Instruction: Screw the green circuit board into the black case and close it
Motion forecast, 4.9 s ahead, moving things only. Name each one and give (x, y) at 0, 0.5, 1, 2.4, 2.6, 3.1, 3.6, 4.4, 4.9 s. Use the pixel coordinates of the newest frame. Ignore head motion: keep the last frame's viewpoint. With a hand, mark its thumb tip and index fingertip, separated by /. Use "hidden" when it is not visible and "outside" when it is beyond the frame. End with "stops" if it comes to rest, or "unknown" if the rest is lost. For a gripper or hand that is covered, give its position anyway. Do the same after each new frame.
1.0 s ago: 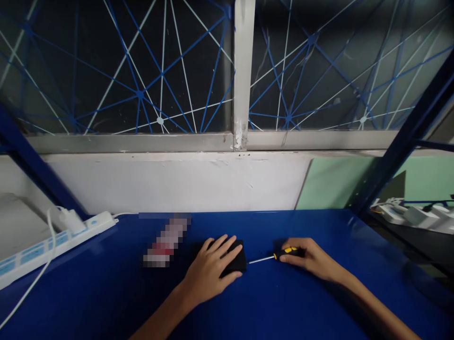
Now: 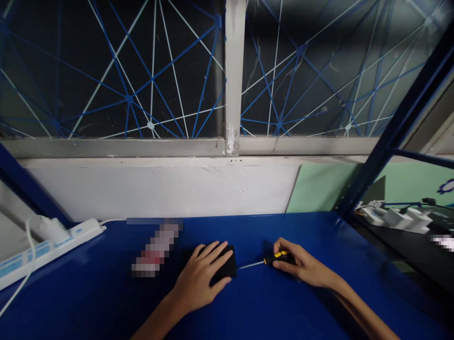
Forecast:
black and yellow screwdriver: (267, 262) (267, 261) (267, 265) (264, 262) (265, 263) (265, 264) (265, 264) (266, 266) (280, 249)
left hand: (225, 275)/(234, 251) (227, 275)/(235, 250) (227, 276)/(235, 252) (224, 278)/(234, 254) (224, 278)/(233, 253) (226, 279)/(234, 254) (226, 278)/(234, 255) (227, 278)/(234, 255) (217, 276)/(223, 252)
right hand: (274, 261)/(276, 257) (273, 268)/(276, 258) (272, 272)/(275, 259) (271, 268)/(274, 258) (272, 266)/(275, 259) (272, 272)/(274, 261) (270, 262)/(275, 272) (269, 265)/(272, 275) (281, 243)/(289, 256)

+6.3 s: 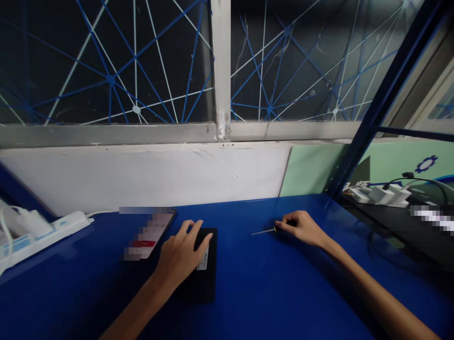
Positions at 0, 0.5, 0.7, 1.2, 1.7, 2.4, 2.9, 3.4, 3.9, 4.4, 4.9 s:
black case: (198, 263) (201, 263) (203, 265) (205, 259) stops
black and yellow screwdriver: (275, 229) (275, 229) (275, 230) (273, 232) (265, 240) (261, 245) (259, 246) (258, 245) (260, 244) (258, 246) (263, 243)
left hand: (205, 233)/(202, 222) (179, 264)/(223, 243) (181, 271)/(221, 243) (186, 268)/(206, 240) (225, 273)/(229, 244) (231, 259)/(235, 259) (227, 260)/(233, 256) (229, 255)/(231, 258) (228, 255)/(229, 257) (228, 257)/(226, 258) (238, 278)/(236, 240)
right hand: (276, 223)/(282, 234) (276, 223)/(281, 234) (276, 224)/(282, 235) (274, 226)/(279, 237) (266, 232)/(270, 245) (262, 238)/(267, 249) (260, 239)/(264, 250) (260, 239)/(264, 250) (261, 237)/(267, 250) (260, 241)/(265, 251) (263, 236)/(267, 247)

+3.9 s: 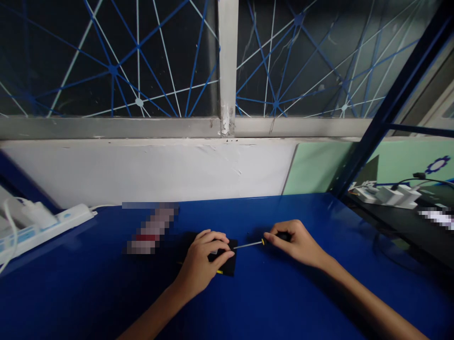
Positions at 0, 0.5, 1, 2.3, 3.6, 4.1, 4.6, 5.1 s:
left hand: (231, 252)/(232, 254) (230, 253)/(229, 254) (241, 275)/(238, 237) (239, 281)/(236, 241) stops
right hand: (265, 235)/(270, 247) (264, 238)/(268, 249) (267, 234)/(270, 244) (267, 241)/(275, 252) (264, 242)/(274, 255) (264, 244)/(274, 252) (266, 250)/(271, 244) (264, 250)/(267, 241)

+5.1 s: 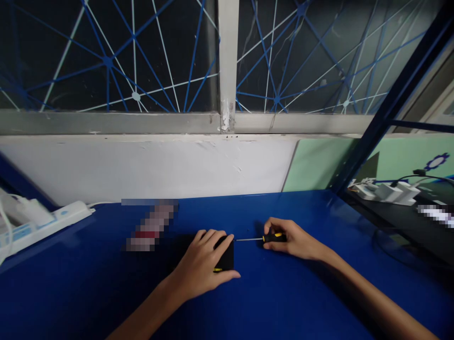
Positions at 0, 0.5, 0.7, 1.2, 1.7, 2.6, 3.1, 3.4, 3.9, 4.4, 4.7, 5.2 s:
black and yellow screwdriver: (264, 239) (264, 239) (264, 240) (264, 240) (264, 240) (264, 239) (263, 240) (263, 240) (263, 242) (275, 226) (276, 229) (263, 244)
left hand: (239, 276)/(236, 237) (240, 275)/(237, 238) (239, 276)/(237, 237) (240, 275)/(237, 237) (240, 274)/(237, 237) (240, 275)/(237, 238) (237, 276)/(234, 238) (237, 277)/(235, 238) (237, 275)/(235, 237) (238, 272)/(237, 237) (239, 271)/(238, 237) (231, 250)/(233, 246)
right hand: (264, 247)/(267, 238) (263, 239)/(268, 245) (265, 248)/(269, 238) (263, 248)/(267, 239) (262, 247)/(266, 243) (263, 242)/(266, 245) (260, 237)/(269, 252) (261, 251)/(265, 241) (259, 242)/(272, 255) (274, 224)/(282, 235) (273, 227)/(281, 237) (262, 243)/(270, 254)

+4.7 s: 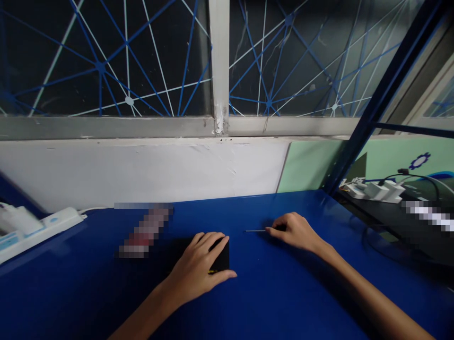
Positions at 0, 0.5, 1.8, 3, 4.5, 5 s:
black and yellow screwdriver: (270, 230) (257, 245) stops
left hand: (234, 273)/(233, 239) (226, 252)/(228, 248) (223, 251)/(226, 255) (222, 250)/(229, 254) stops
right hand: (267, 228)/(275, 237) (256, 244)/(264, 255) (256, 247)/(260, 257) (256, 248)/(259, 255) (256, 246)/(263, 256) (256, 247)/(264, 258)

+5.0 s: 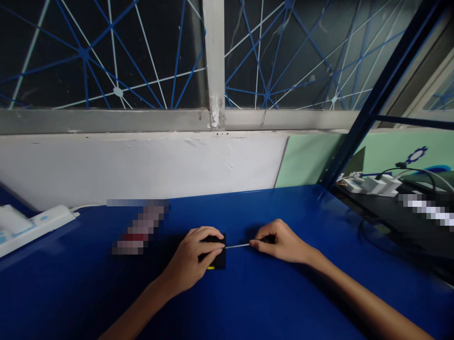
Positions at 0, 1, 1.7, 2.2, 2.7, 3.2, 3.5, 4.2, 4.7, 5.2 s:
left hand: (218, 247)/(228, 249) (223, 267)/(231, 236) (221, 264)/(229, 237) (221, 265)/(228, 237) (221, 265)/(229, 237) (221, 264)/(230, 238) (221, 263)/(230, 238) (221, 264)/(229, 237) (223, 268)/(228, 240) (223, 271)/(228, 240)
right hand: (252, 242)/(261, 253) (257, 250)/(268, 259) (259, 263)/(258, 253) (254, 251)/(263, 258) (254, 253)/(261, 257) (257, 264)/(262, 252) (254, 252)/(262, 260) (253, 252)/(262, 260) (257, 264)/(258, 250) (253, 253)/(263, 262)

